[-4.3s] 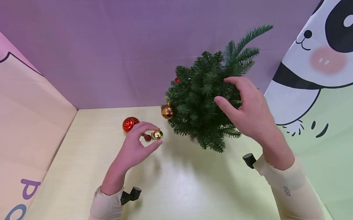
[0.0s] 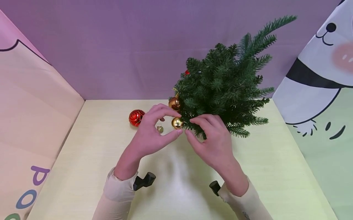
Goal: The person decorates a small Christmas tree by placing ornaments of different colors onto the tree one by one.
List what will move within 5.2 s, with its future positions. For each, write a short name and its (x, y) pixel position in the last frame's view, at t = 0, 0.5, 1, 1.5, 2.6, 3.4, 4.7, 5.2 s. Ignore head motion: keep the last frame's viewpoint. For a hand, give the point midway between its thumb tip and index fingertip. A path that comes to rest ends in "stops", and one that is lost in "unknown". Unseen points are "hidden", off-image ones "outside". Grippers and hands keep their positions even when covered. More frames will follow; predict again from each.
small shiny gold ball ornament: (178, 123) (180, 127) (177, 129) (179, 133) (185, 135) (184, 129) (183, 110) (181, 110)
left hand: (176, 124) (179, 127) (177, 129) (177, 132) (183, 127) (180, 122) (177, 104) (176, 102)
right hand: (183, 126) (184, 129) (190, 128) (188, 125) (182, 124) (186, 122) (185, 104) (184, 101)

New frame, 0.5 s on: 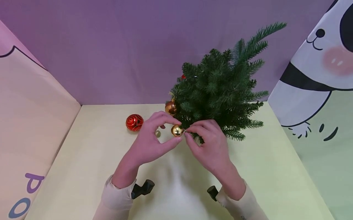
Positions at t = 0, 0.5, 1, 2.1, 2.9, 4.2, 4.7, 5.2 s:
small shiny gold ball ornament: (177, 131) (174, 132) (175, 136) (181, 139) (180, 133) (179, 114) stops
left hand: (175, 131) (173, 132) (174, 136) (179, 131) (176, 125) (173, 108) (172, 106) (175, 104)
right hand: (181, 132) (187, 131) (185, 129) (179, 128) (182, 126) (181, 107) (180, 105) (183, 105)

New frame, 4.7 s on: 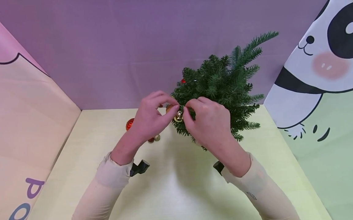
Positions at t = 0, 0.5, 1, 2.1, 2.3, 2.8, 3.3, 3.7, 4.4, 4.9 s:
small shiny gold ball ornament: (179, 116) (180, 118) (181, 118) (181, 120) (182, 123) stops
left hand: (173, 108) (176, 107) (176, 107) (175, 110) (175, 112) (171, 115) (162, 121) (156, 125) (152, 132) (148, 136)
right hand: (181, 108) (184, 108) (183, 108) (182, 109) (183, 109) (194, 111) (223, 105) (244, 92) (255, 65) (248, 58)

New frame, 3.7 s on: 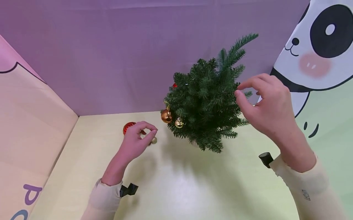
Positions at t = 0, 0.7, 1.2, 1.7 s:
left hand: (153, 130) (149, 138) (145, 142) (142, 146)
right hand: (232, 91) (240, 65) (234, 60) (223, 71)

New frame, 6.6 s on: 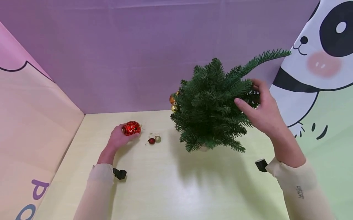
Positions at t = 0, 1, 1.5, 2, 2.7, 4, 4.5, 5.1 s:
large red ball ornament with gold swirls: (132, 129) (132, 130) (133, 133) (136, 136) (143, 144) (157, 141) (158, 139) (166, 136)
left hand: (129, 129) (129, 128) (130, 132) (132, 135) (137, 142) (145, 138) (146, 136) (152, 134)

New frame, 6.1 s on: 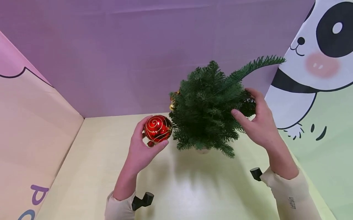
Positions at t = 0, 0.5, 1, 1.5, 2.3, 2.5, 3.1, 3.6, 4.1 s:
large red ball ornament with gold swirls: (158, 129) (155, 132) (157, 132) (158, 129) (162, 121) (162, 120) (163, 116) (166, 113) (168, 114)
left hand: (156, 128) (154, 131) (156, 131) (157, 129) (161, 121) (161, 120) (161, 117) (164, 113) (166, 114)
right hand: (233, 99) (233, 99) (234, 100) (234, 100) (233, 101) (234, 100) (215, 114) (190, 123) (183, 116)

